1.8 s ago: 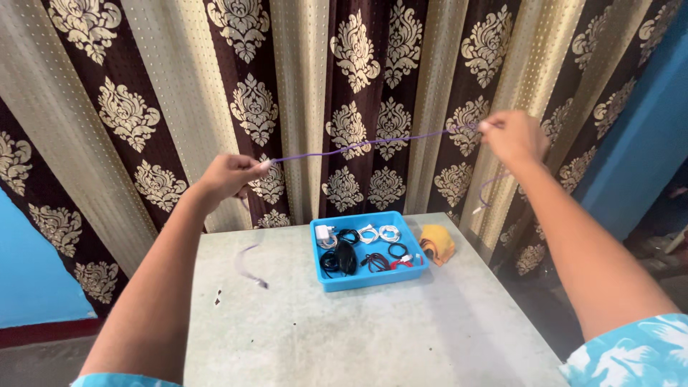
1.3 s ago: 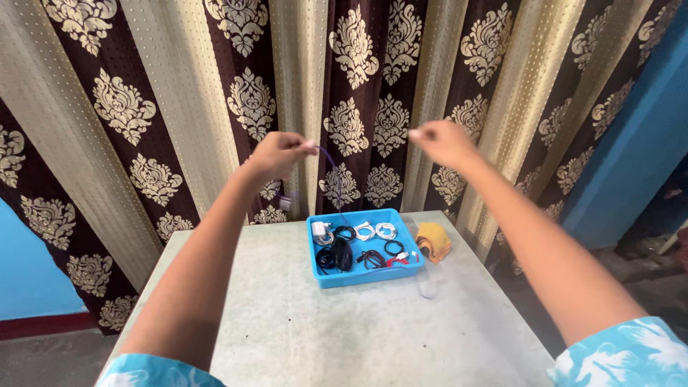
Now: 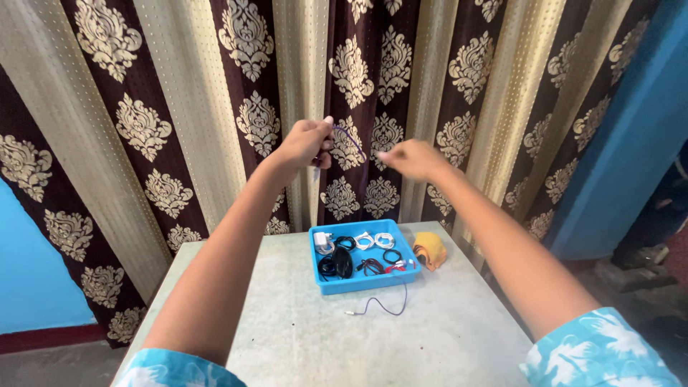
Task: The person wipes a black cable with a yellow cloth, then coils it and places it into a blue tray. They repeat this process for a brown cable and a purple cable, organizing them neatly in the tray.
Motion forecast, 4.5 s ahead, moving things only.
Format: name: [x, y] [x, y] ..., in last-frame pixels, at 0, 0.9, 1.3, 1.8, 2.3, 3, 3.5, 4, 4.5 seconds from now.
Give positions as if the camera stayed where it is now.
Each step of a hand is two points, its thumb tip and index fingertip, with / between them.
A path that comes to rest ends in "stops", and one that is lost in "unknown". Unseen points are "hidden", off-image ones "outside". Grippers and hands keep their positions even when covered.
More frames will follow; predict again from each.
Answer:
purple cable: [371, 164] [363, 204] [329, 121] [337, 132] [318, 142] [335, 137] [332, 130] [329, 139] [348, 138]
left hand: [331, 118]/[329, 140] [326, 109]/[330, 102] [318, 123]/[336, 123] [333, 117]/[353, 122] [312, 111]/[331, 118] [334, 122]/[352, 126] [328, 110]/[350, 112] [328, 129]/[339, 139] [346, 118]/[367, 122]
right hand: [378, 157]/[387, 161] [316, 188]/[313, 175] [329, 109]/[336, 122] [350, 119]/[349, 134] [318, 183]/[314, 185] [347, 116]/[346, 129] [364, 127]/[360, 136] [339, 160]/[353, 166] [356, 112]/[353, 113]

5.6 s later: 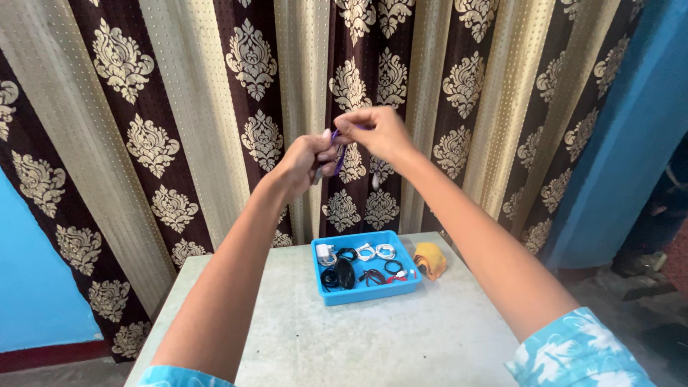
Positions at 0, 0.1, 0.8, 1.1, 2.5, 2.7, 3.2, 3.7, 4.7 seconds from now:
purple cable: [340, 153] [338, 156] [344, 153] [340, 149] [326, 141] [332, 140] [333, 150] [318, 149] [335, 137]
left hand: [327, 130]/[344, 145] [326, 140]/[335, 150] [332, 132]/[340, 150] [326, 132]/[331, 149] [305, 126]/[316, 141] [312, 123]/[323, 141] [315, 136]/[325, 151] [302, 134]/[313, 147] [320, 127]/[325, 141]
right hand: [337, 125]/[339, 126] [336, 126]/[331, 139] [349, 140]/[344, 137] [348, 150]/[350, 125] [355, 140]/[354, 143] [347, 150]/[348, 144] [339, 148]/[346, 137] [329, 158]/[330, 141] [331, 153]/[332, 149]

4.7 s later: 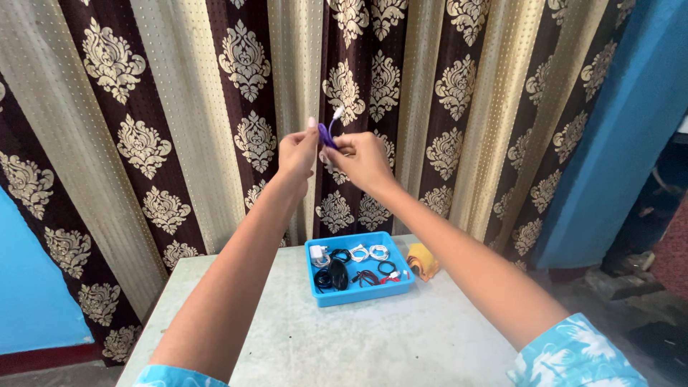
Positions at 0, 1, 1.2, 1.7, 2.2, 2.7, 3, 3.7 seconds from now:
purple cable: [327, 135] [329, 163] [340, 176] [342, 206] [349, 229] [352, 238] [347, 242] [347, 242]
blue plastic tray: [359, 269] [359, 269] [359, 269] [359, 269] [359, 269] [359, 269] [359, 269] [338, 264]
left hand: [312, 126]/[318, 140] [317, 154]/[315, 166] [325, 167]/[324, 179] [336, 204]/[335, 209] [350, 240]/[345, 239] [352, 253]/[347, 248] [344, 251]/[340, 242] [294, 277]/[289, 260]
right hand: [324, 153]/[325, 148] [338, 158]/[332, 160] [339, 180]/[345, 177] [348, 215]/[347, 214] [359, 246]/[364, 242] [367, 252]/[368, 247] [380, 252]/[380, 245] [389, 264]/[388, 253]

